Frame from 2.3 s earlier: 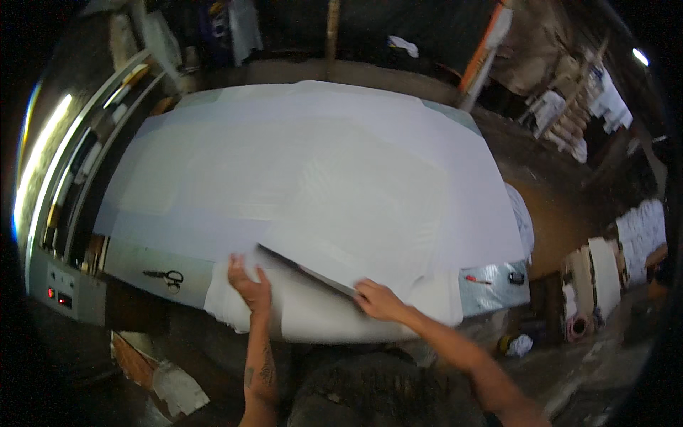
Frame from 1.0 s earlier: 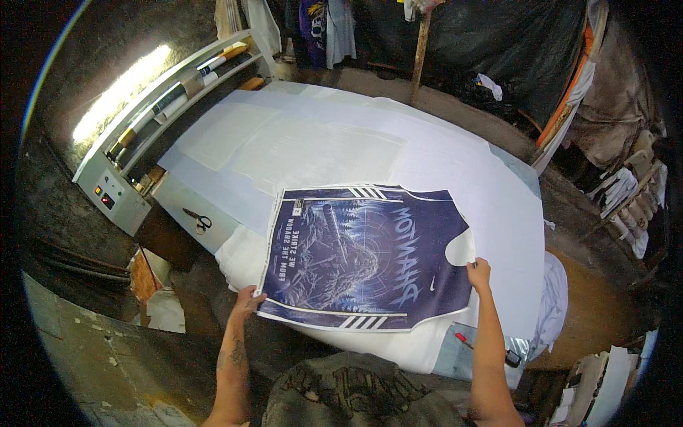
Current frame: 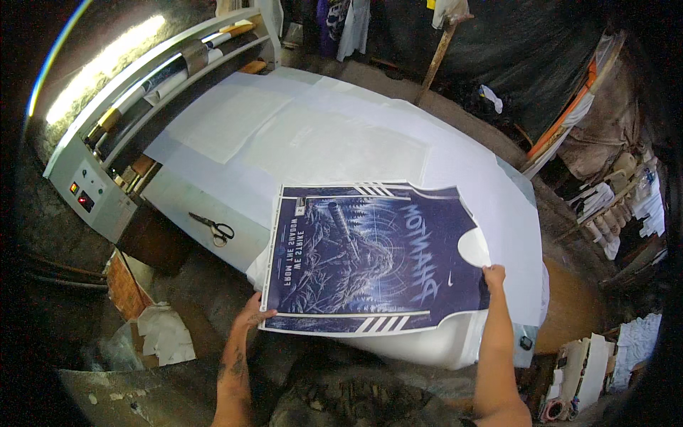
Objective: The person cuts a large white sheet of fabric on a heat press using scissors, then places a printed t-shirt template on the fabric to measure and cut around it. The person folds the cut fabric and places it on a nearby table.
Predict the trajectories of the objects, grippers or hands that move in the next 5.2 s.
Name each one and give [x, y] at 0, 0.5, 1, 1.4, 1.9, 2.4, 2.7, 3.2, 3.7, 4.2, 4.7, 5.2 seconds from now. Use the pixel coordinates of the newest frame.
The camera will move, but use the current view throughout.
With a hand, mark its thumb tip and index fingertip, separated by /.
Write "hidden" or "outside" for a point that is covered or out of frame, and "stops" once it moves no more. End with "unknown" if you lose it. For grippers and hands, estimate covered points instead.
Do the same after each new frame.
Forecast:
printed jersey template paper: [374, 258] [357, 249] [342, 233] [306, 233] [267, 233] [81, 241] [99, 308] [136, 333] [120, 315] hidden hidden hidden
left hand: [277, 312]/[270, 293] [277, 274]/[268, 250] [282, 271]/[283, 263] [276, 258]/[267, 248] [268, 238]/[256, 208] [123, 303]/[120, 301] [142, 345]/[143, 350] [173, 362]/[170, 370] [152, 246]/[141, 241] [200, 181]/[198, 167] [151, 116]/[140, 108] [154, 114]/[150, 112]
right hand: [484, 266]/[488, 273] [467, 250]/[473, 256] [316, 221]/[324, 223] [330, 250]/[337, 238] [352, 257]/[369, 246] [140, 241]/[136, 215] [138, 262]/[133, 254] [205, 252]/[204, 248] [237, 223]/[240, 216] [307, 212]/[326, 210] [287, 235]/[303, 232] [280, 334]/[291, 344]

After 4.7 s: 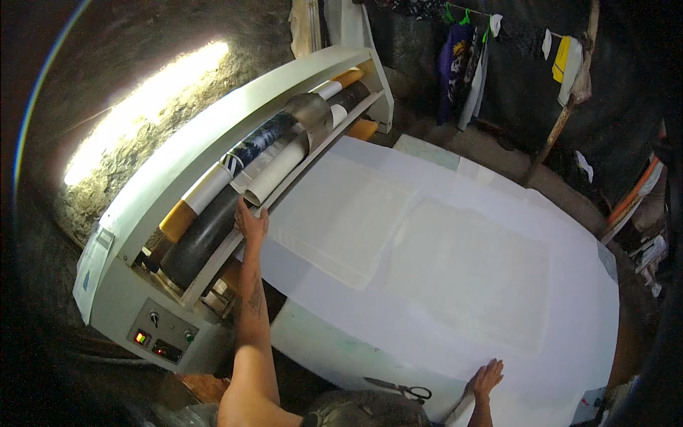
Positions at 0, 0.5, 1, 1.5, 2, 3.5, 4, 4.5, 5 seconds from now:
left hand: [262, 210]/[239, 196] [259, 200]/[249, 193] [431, 332]/[437, 311] [542, 396]/[551, 384] [587, 381]/[592, 374] [607, 358]/[608, 348] [608, 360]/[607, 355] [587, 370]/[585, 367] [567, 360]/[566, 356]
right hand: [484, 367]/[495, 361] outside outside outside outside [595, 387]/[593, 387] [599, 366]/[598, 365] [595, 361]/[593, 362] [580, 364]/[579, 364]

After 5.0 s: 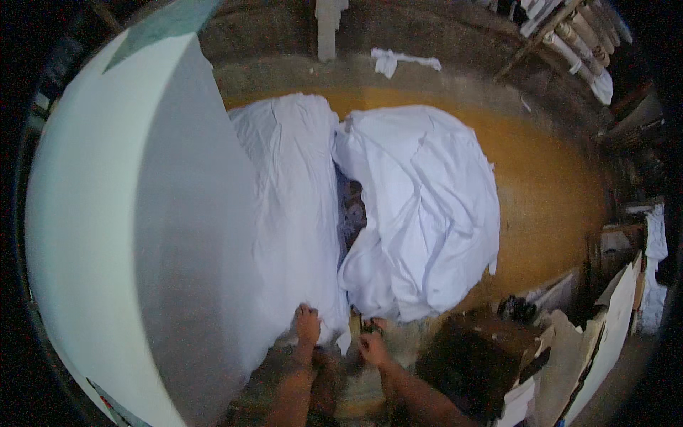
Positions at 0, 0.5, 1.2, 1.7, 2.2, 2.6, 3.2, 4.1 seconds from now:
large white fabric sheet: [293, 219] [293, 222] [321, 263] [326, 277] hidden [355, 187] [118, 265] hidden
left hand: [320, 320]/[313, 311] [299, 388]/[300, 384] outside unknown
right hand: [360, 343]/[360, 339] [330, 295]/[308, 305] [394, 125]/[383, 117] [407, 7]/[388, 4] unknown

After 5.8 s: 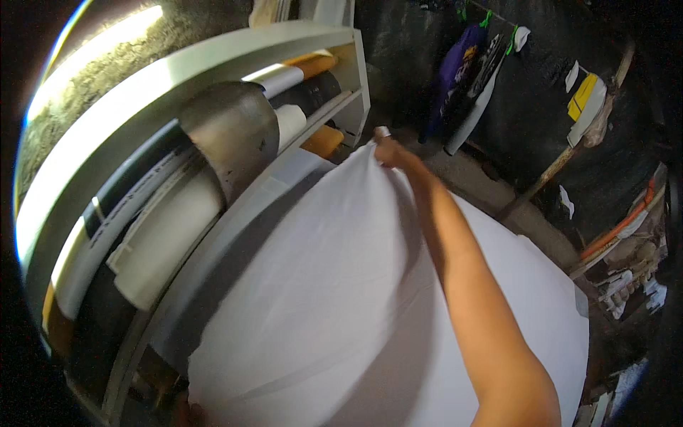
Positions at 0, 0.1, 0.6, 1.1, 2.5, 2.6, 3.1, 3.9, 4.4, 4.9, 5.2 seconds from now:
large white fabric sheet: [363, 299] [370, 289] [406, 290] [462, 313] [462, 313] [462, 313] [462, 313] [462, 313] [462, 313] [567, 341] [569, 336]
left hand: [204, 414]/[194, 398] [206, 393]/[198, 381] [223, 396]/[215, 386] [262, 360]/[253, 345] outside/[551, 420] [552, 424]/[557, 417] [551, 417]/[553, 414] [582, 406]/[579, 402] [566, 402]/[557, 406] [560, 407]/[552, 412] [560, 414]/[554, 418]
right hand: [372, 146]/[379, 136] [346, 186]/[353, 156] [335, 219]/[330, 184] [427, 365]/[433, 342] outside outside outside [564, 411]/[562, 412] [575, 338]/[573, 337] [573, 291]/[568, 292] [577, 279]/[577, 278]

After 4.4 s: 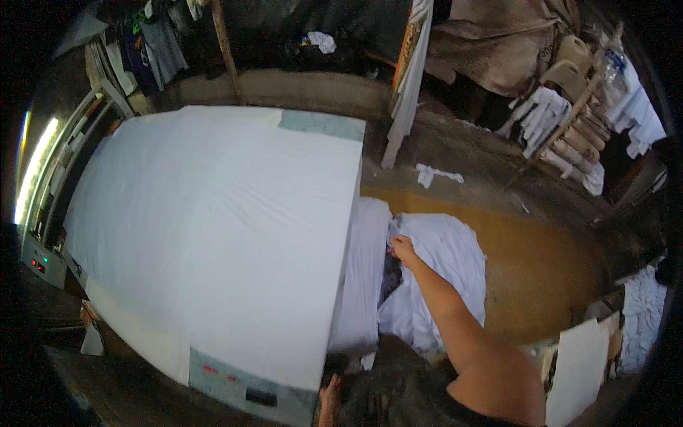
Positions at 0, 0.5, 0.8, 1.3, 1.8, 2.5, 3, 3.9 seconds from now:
large white fabric sheet: [224, 235] [252, 229] [265, 216] [222, 229] [220, 193] stops
left hand: [335, 375]/[331, 376] [328, 380]/[321, 383] [338, 399]/[331, 400] [321, 395]/[316, 404] [342, 410]/[334, 407] outside/[229, 426] [169, 404]/[172, 402] [74, 274]/[76, 274]
right hand: [390, 241]/[389, 240] [352, 151]/[351, 157] [378, 134]/[381, 134] [344, 194]/[342, 182] [286, 342]/[276, 326] [246, 333]/[248, 320] [172, 304]/[172, 288] [110, 277]/[109, 267]

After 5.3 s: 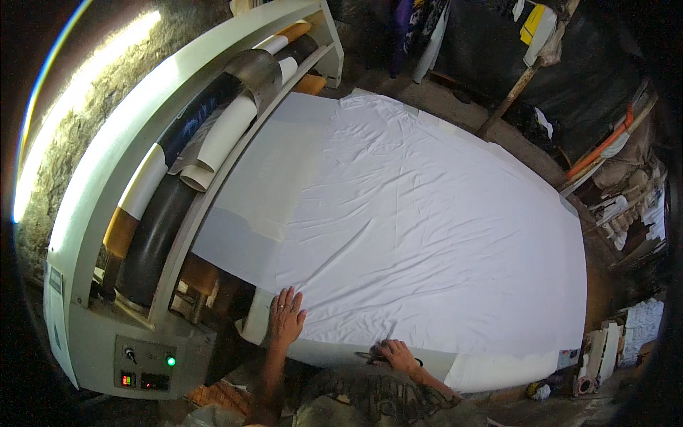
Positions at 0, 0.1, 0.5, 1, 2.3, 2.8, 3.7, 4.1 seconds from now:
large white fabric sheet: [438, 240] [431, 240] [429, 241] [421, 235] [440, 244] [460, 254] [436, 246] [436, 246]
black-handled scissors: [379, 357] [380, 355] [391, 358] [394, 358] [402, 363] stops
left hand: [303, 312]/[299, 294] [294, 309]/[289, 290] [290, 302]/[281, 283] [282, 289]/[275, 278] [268, 310]/[261, 288] [268, 295]/[259, 273] [225, 180]/[188, 169] [193, 182]/[159, 178]
right hand: [379, 359]/[377, 343] [382, 364]/[378, 347] [394, 365]/[387, 353] [401, 357]/[404, 342] [414, 348]/[422, 333] [410, 330]/[417, 319] [446, 389]/[450, 388] [434, 407]/[438, 408]

